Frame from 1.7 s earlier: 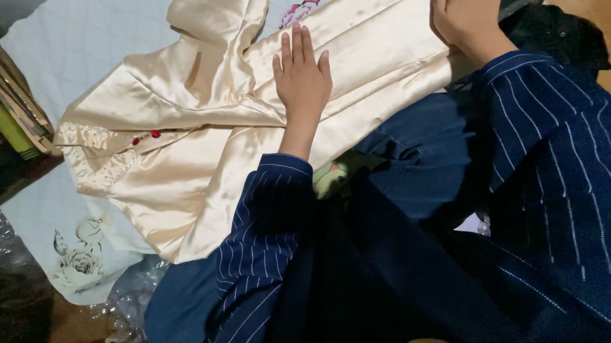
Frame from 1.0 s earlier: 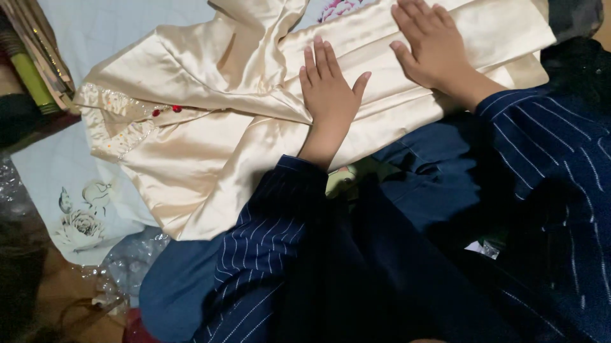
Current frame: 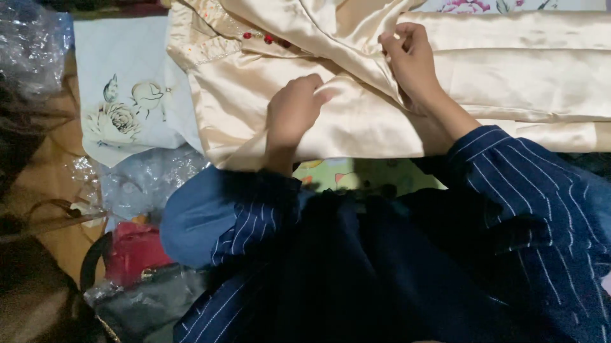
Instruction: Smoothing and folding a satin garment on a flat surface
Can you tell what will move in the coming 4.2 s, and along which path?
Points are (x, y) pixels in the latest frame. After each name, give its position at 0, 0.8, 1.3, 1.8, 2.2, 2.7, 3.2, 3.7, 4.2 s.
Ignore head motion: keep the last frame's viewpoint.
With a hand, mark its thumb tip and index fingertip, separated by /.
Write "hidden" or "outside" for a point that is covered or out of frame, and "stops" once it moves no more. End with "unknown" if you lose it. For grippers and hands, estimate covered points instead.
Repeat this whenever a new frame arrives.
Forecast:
cream satin garment: (382, 86) (374, 64) (378, 59) (373, 60) (373, 64) (363, 68) (377, 70) (371, 71) (382, 76)
left hand: (325, 96)/(316, 93) (315, 81)/(303, 81) (285, 30)/(281, 14) (258, 93)/(246, 88) (279, 93)/(265, 94) (281, 81)/(274, 73) (272, 78)/(250, 30) (285, 66)/(281, 77) (289, 51)/(275, 18)
right hand: (386, 36)/(393, 32) (352, 75)/(346, 57) (341, 114)/(342, 105) (360, 104)/(358, 86) (362, 108)/(362, 92) (377, 41)/(380, 45) (335, 130)/(322, 119) (366, 57)/(371, 53) (302, 63)/(304, 24)

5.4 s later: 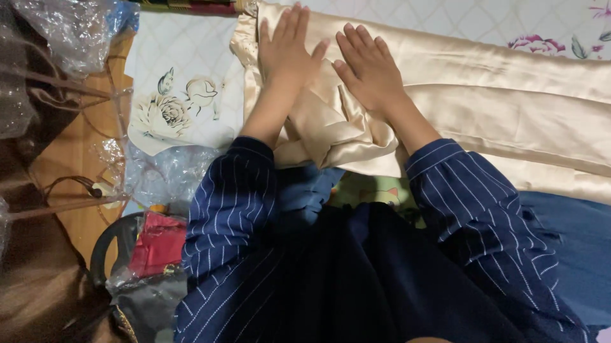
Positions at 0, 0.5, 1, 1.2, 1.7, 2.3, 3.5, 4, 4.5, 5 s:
cream satin garment: (430, 105) (466, 107) (483, 115) (447, 113) (533, 108) (492, 133) (473, 118) (463, 121) (464, 115) (465, 115)
left hand: (326, 42)/(305, 8) (319, 33)/outside (381, 74)/(389, 33) (386, 72)/(393, 31) (472, 94)/(490, 56) (475, 102)/(490, 67) (566, 121)/(591, 91) (574, 136)/(598, 103) (581, 140)/(608, 108) (576, 136)/(588, 106)
right hand: (338, 64)/(340, 34) (407, 60)/(425, 27) (412, 77)/(434, 42) (467, 86)/(494, 54) (486, 97)/(503, 61) (594, 132)/outside outside outside outside outside

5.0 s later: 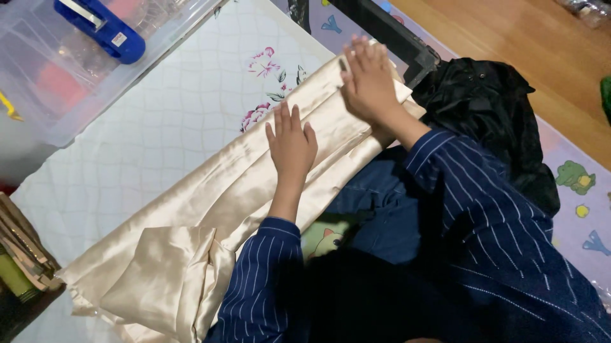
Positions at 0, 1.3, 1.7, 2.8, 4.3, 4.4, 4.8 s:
cream satin garment: (248, 181) (249, 176) (247, 182) (233, 203) (254, 188) (253, 188) (268, 168)
left hand: (310, 125)/(295, 107) (214, 194)/(196, 189) (161, 268)/(131, 303) (209, 241)/(119, 249) (268, 208)/(229, 190) (275, 215)/(233, 192) (284, 227)/(245, 191)
right hand: (342, 77)/(346, 47) (247, 162)/(233, 146) (200, 211)/(189, 202) unknown

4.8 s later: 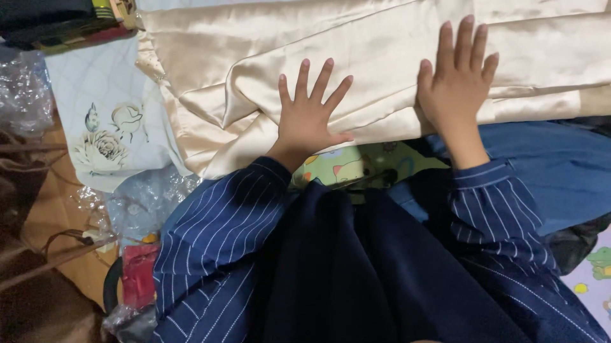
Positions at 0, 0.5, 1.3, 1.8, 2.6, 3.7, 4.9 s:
cream satin garment: (387, 71) (358, 70) (346, 81) (329, 79) (375, 71) (406, 79) (384, 64)
left hand: (354, 139)/(349, 77) (330, 84)/(325, 61) (237, 78)/(237, 82) (242, 67)/(228, 55) (294, 72)/(269, 50) (411, 78)/(408, 35) (294, 91)/(265, 54)
right hand: (425, 60)/(448, 24) (360, 61)/(366, 18) (354, 64)/(362, 26) (332, 64)/(345, 25) (399, 36)/(414, 6) (424, 51)/(437, 16) (317, 93)/(315, 55)

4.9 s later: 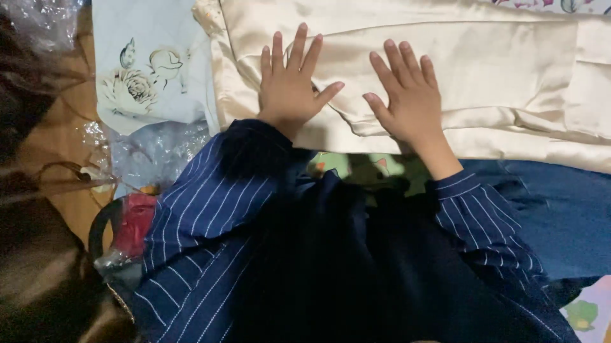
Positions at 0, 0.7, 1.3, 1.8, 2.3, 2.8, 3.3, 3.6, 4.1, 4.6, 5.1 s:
cream satin garment: (444, 81) (394, 70) (401, 76) (405, 80) (400, 82) (411, 77) (393, 72) (379, 91) (397, 86) (399, 70) (385, 63)
left hand: (342, 85)/(321, 39) (273, 103)/(241, 110) (285, 125)/(260, 50) (291, 129)/(291, 120) (288, 92)/(286, 85) (253, 99)/(259, 83) (258, 75)/(241, 88) (251, 65)/(250, 68) (274, 39)/(265, 43) (250, 43)/(256, 27) (233, 74)/(227, 52)
right hand: (367, 93)/(375, 53) (368, 137)/(372, 90) (335, 139)/(327, 91) (311, 96)/(302, 86) (322, 80)/(318, 63) (330, 79)/(326, 61) (284, 69)/(274, 24) (322, 16)/outside outside (297, 76)/(273, 59) (285, 78)/(265, 63)

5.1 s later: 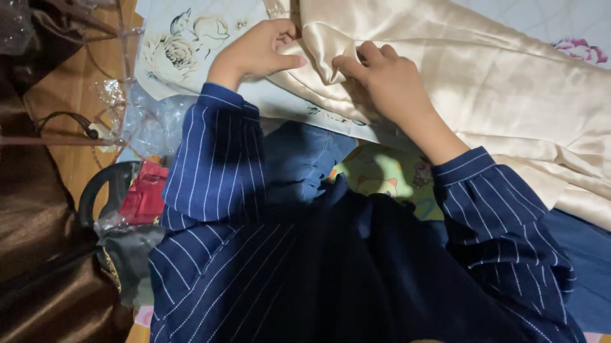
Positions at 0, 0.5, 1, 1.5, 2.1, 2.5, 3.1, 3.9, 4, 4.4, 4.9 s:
cream satin garment: (453, 86) (465, 88) (463, 89) (466, 86) (469, 91) (462, 79) (479, 81) (486, 104) (487, 105) (494, 106) (491, 109)
left hand: (300, 63)/(299, 42) (305, 30)/(308, 16) (292, 70)/(295, 43) (300, 59)/(288, 54) (310, 65)/(297, 28) (367, 119)/(360, 107) (409, 114)/(410, 100) (409, 110)/(407, 101) (408, 110)/(406, 102) (407, 107)/(404, 102) (405, 106)/(400, 107)
right hand: (353, 78)/(340, 60) (363, 77)/(350, 49) (371, 74)/(356, 46) (391, 43)/(367, 17) (373, 104)/(354, 55) (423, 143)/(425, 89) (465, 120)/(445, 94) (482, 153)/(481, 140) (489, 154)/(493, 140) (522, 154)/(545, 145) (515, 145)/(520, 153)

